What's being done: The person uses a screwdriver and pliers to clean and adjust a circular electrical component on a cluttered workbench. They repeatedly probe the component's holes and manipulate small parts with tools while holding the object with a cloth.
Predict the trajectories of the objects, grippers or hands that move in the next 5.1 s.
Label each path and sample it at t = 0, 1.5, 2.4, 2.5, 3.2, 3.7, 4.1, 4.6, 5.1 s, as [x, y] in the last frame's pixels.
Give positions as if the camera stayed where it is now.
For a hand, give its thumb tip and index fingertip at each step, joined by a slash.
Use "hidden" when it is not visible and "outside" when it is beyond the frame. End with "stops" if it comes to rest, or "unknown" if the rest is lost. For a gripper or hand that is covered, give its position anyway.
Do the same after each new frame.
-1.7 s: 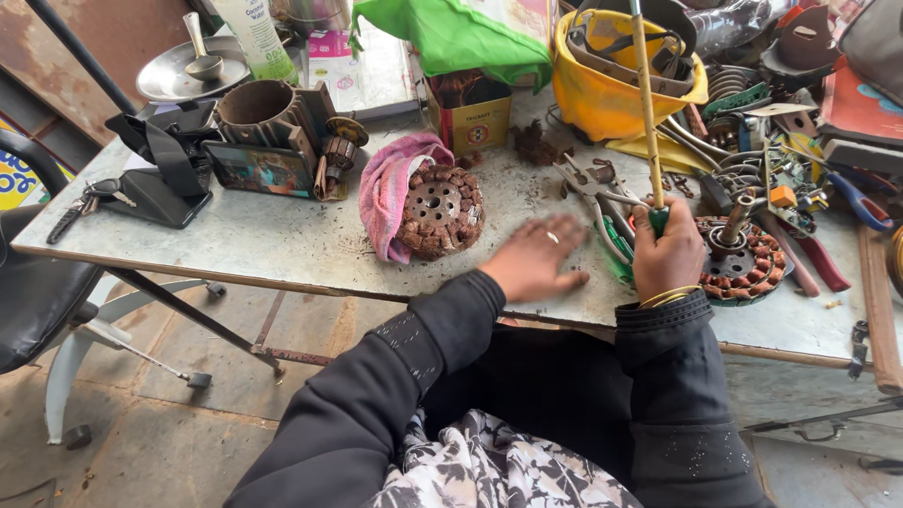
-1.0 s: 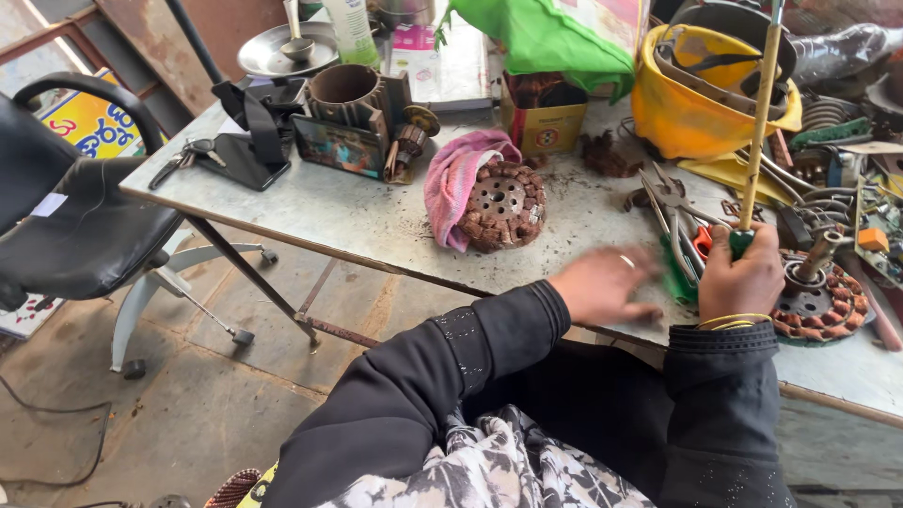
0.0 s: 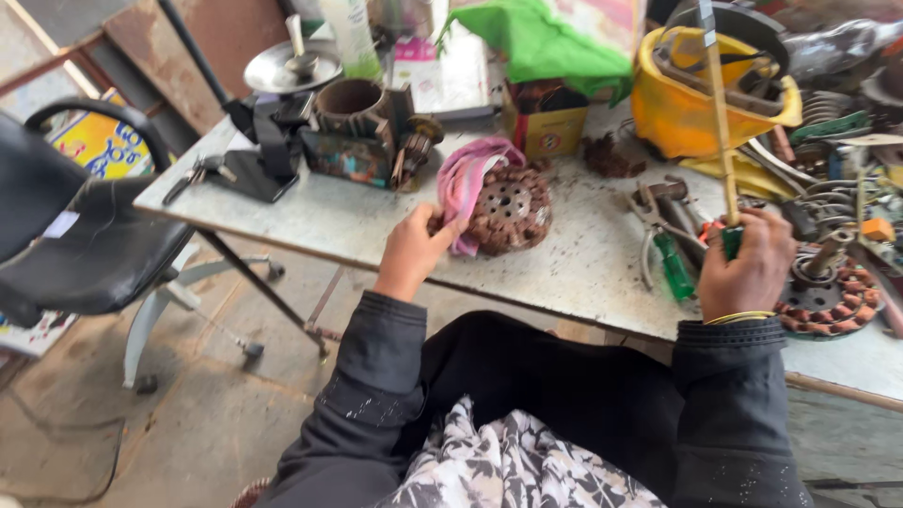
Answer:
long yellow-shaft screwdriver with green handle: [728, 172] [637, 369] [622, 367] [617, 365] [609, 377] [574, 347] [585, 375] [591, 391] [565, 355]
pink cloth: [461, 176] [508, 173] [501, 162] [499, 160] [496, 167] [512, 163] [525, 170] [528, 178] [531, 170]
left hand: [463, 221]/[439, 214] [528, 147]/[519, 149] [520, 142]/[515, 153] [521, 143]/[514, 152] [510, 154]/[501, 164] [524, 159]/[521, 171] [532, 163]/[523, 177] [527, 158]/[517, 167] [533, 158]/[532, 166]
right hand: [715, 234]/[732, 230] [671, 433]/[663, 379] [661, 428]/[651, 390] [655, 426]/[644, 387] [632, 441]/[635, 386] [585, 382]/[592, 369] [595, 414]/[604, 413] [608, 441]/[629, 454] [566, 375]/[573, 380]

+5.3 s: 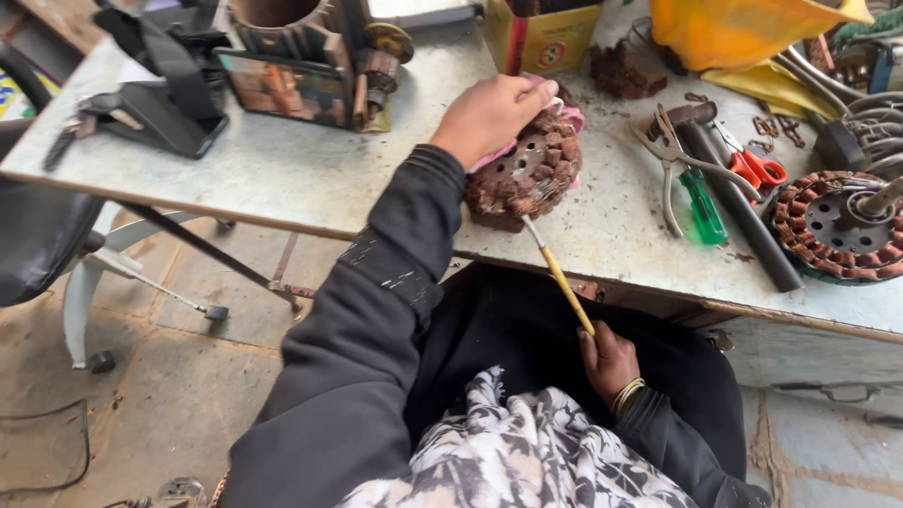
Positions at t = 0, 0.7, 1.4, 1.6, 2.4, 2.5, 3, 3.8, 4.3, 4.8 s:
long yellow-shaft screwdriver with green handle: [576, 305] [671, 350] [572, 301] [564, 297] [562, 288] [561, 288] [584, 333] [583, 304] [569, 304] [601, 320]
pink cloth: [536, 110] [540, 114] [552, 107] [530, 147] [528, 152] [525, 154] [546, 147] [536, 146] [562, 131] [536, 174]
round stator with worn brown windings: [525, 167] [527, 173] [535, 164] [540, 177] [538, 181] [537, 182] [539, 200] [544, 202] [550, 212] [557, 202]
left hand: [553, 88]/[546, 100] [537, 82]/[515, 108] [552, 84]/[539, 108] [571, 99]/[554, 125] [598, 96]/[551, 133] [594, 94]/[544, 133] [573, 107]/[550, 130] [566, 123]/[540, 151] [593, 132]/[581, 149] [584, 124]/[558, 147]
right hand: [579, 326]/[586, 331] [704, 419]/[729, 429] [562, 333]/[564, 334] [553, 319]/[562, 323] [545, 293]/[567, 293] [549, 300]/[570, 297] [562, 374]/[572, 373] [567, 312]/[572, 317] [555, 285]/[551, 269] [593, 344]/[604, 341]

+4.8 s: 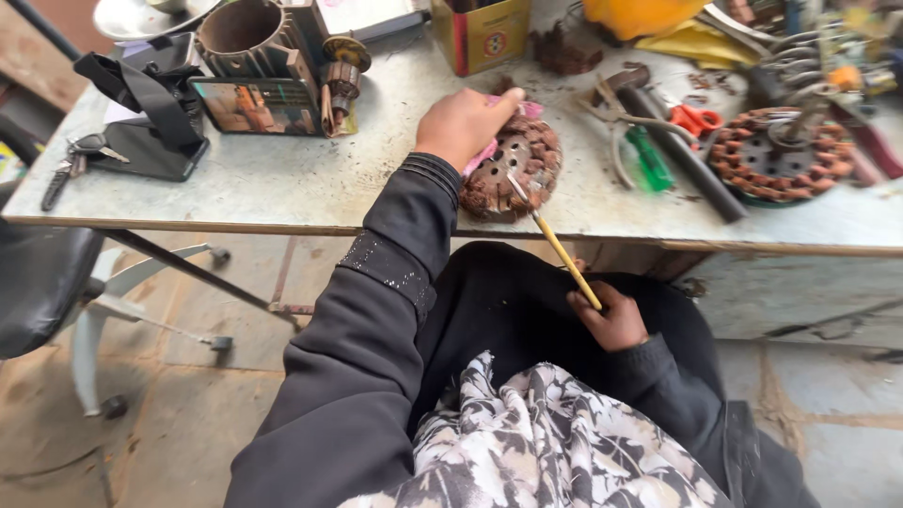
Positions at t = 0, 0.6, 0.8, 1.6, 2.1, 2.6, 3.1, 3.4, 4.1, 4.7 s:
long yellow-shaft screwdriver with green handle: [574, 274] [610, 289] [620, 292] [638, 286] [670, 218] [604, 159] stops
metal long-nose pliers: [618, 117] [618, 117] [618, 117] [618, 117] [618, 117] [618, 117] [623, 102] [721, 30] [582, 220] [549, 206]
pink cloth: [488, 144] [477, 131] [475, 137] [482, 123] stops
left hand: [520, 92]/[505, 119] [503, 83]/[468, 118] [507, 91]/[477, 130] [504, 84]/[490, 116] [500, 84]/[496, 117] [499, 80]/[490, 115] [499, 81]/[485, 107] [499, 82]/[486, 108] [499, 84]/[482, 115] [498, 82]/[483, 108]
right hand: [568, 294]/[578, 291] [629, 348]/[635, 313] [649, 355]/[652, 315] [671, 337]/[673, 314] [699, 263]/[702, 243] [639, 103]/[650, 96] [654, 96]/[649, 93] [749, 65]/[743, 56] [612, 234]/[603, 212] [532, 258]/[563, 191]

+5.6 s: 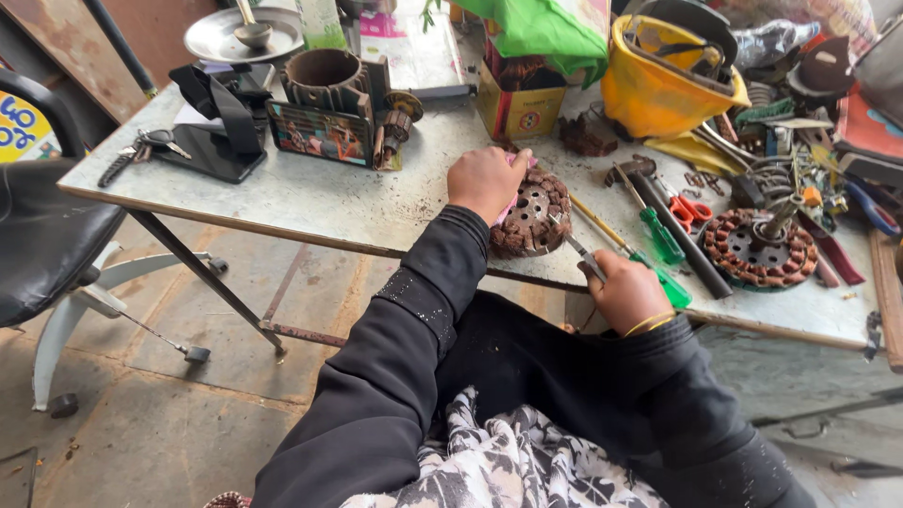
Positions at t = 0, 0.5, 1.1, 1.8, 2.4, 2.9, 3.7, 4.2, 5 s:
metal long-nose pliers: [590, 261] [579, 249] [575, 263] [554, 262] [542, 266] [539, 263] [537, 260] [538, 256] [553, 258]
pink cloth: [512, 190] [511, 195] [514, 188] [524, 162] [532, 158] [529, 157] [526, 156] [527, 150] [479, 173]
round stator with worn brown windings: [529, 213] [527, 214] [522, 213] [520, 211] [511, 179] [514, 186] [510, 195] [527, 167] [536, 196]
left hand: [526, 152]/[504, 175] [536, 155]/[507, 177] [540, 152]/[512, 173] [553, 158]/[512, 178] [556, 158]/[528, 182] [554, 157]/[528, 174] [544, 167]/[516, 162] [540, 156]/[519, 161] [458, 157]/[458, 163]
right hand: [589, 274]/[594, 262] [586, 279]/[587, 290] [568, 284]/[571, 298] [545, 290]/[553, 311] [540, 295]/[543, 315] [547, 289]/[528, 300] [530, 279]/[531, 309] [549, 282]/[544, 305] [555, 291]/[554, 296]

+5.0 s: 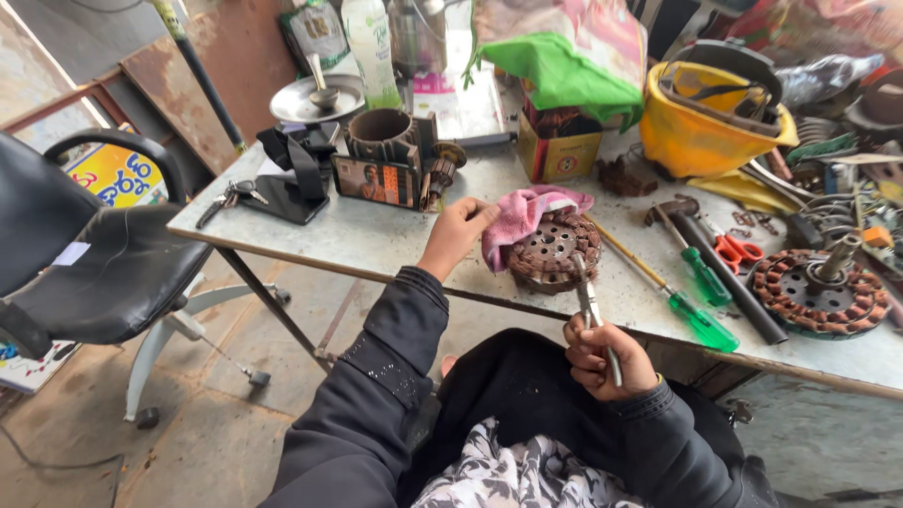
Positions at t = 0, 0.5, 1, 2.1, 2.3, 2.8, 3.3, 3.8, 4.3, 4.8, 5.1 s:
metal long-nose pliers: [587, 299] [603, 293] [602, 289] [597, 292] [597, 292] [594, 295] [595, 296] [597, 321] [598, 293] [596, 296] [592, 300]
pink cloth: [516, 217] [511, 220] [521, 224] [516, 220] [519, 219] [503, 189] [512, 227] [535, 247] [516, 232] [512, 237] [483, 254]
left hand: [497, 203]/[497, 208] [521, 164]/[502, 184] [530, 170]/[527, 190] [493, 215]/[499, 207] [504, 176]/[515, 187] [442, 167]/[463, 156] [508, 203]/[485, 198] [581, 261]/[553, 263] [555, 272]/[543, 266] [584, 282]/[551, 284] [574, 223]/[550, 216]

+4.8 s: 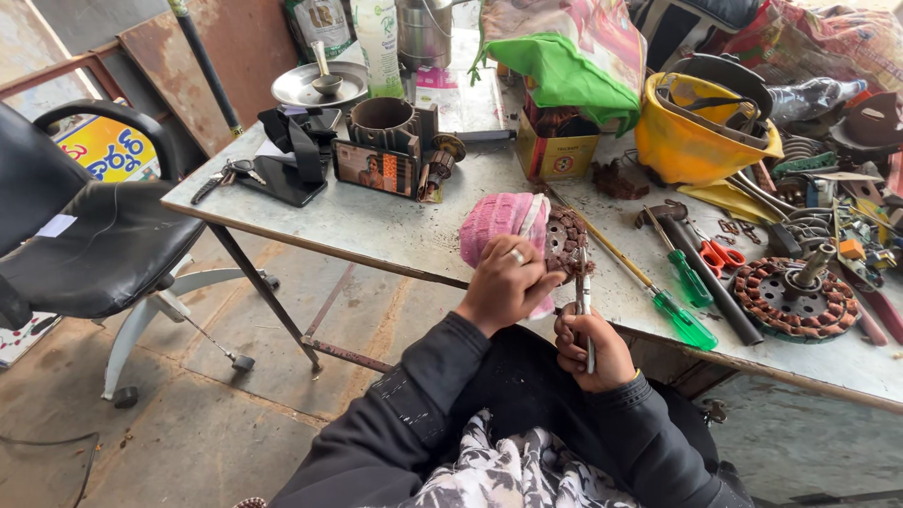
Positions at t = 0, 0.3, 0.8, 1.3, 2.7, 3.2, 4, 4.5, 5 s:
metal long-nose pliers: [583, 292] [578, 295] [574, 295] [565, 293] [547, 293] [546, 295] [555, 318] stops
pink cloth: [505, 229] [476, 243] [494, 243] [493, 235] [495, 222] [495, 220] [497, 226] [510, 234] [506, 228]
round stator with worn brown windings: [557, 243] [557, 243] [548, 241] [546, 239] [545, 229] [550, 221] [553, 245] stops
left hand: [572, 276]/[540, 276] [566, 218]/[543, 211] [551, 179]/[532, 201] [567, 175]/[545, 209] [581, 188]/[547, 209] [587, 192]/[547, 210] [591, 203]/[555, 214] [600, 210]/[563, 218] [595, 205]/[563, 213]
right hand: [572, 317]/[573, 319] [564, 321]/[564, 321] [573, 323]/[568, 310] [572, 309]/[553, 329] [558, 326]/[528, 305] [561, 307]/[550, 339] [554, 333]/[567, 332] [559, 332]/[546, 359] [571, 332]/[557, 334]

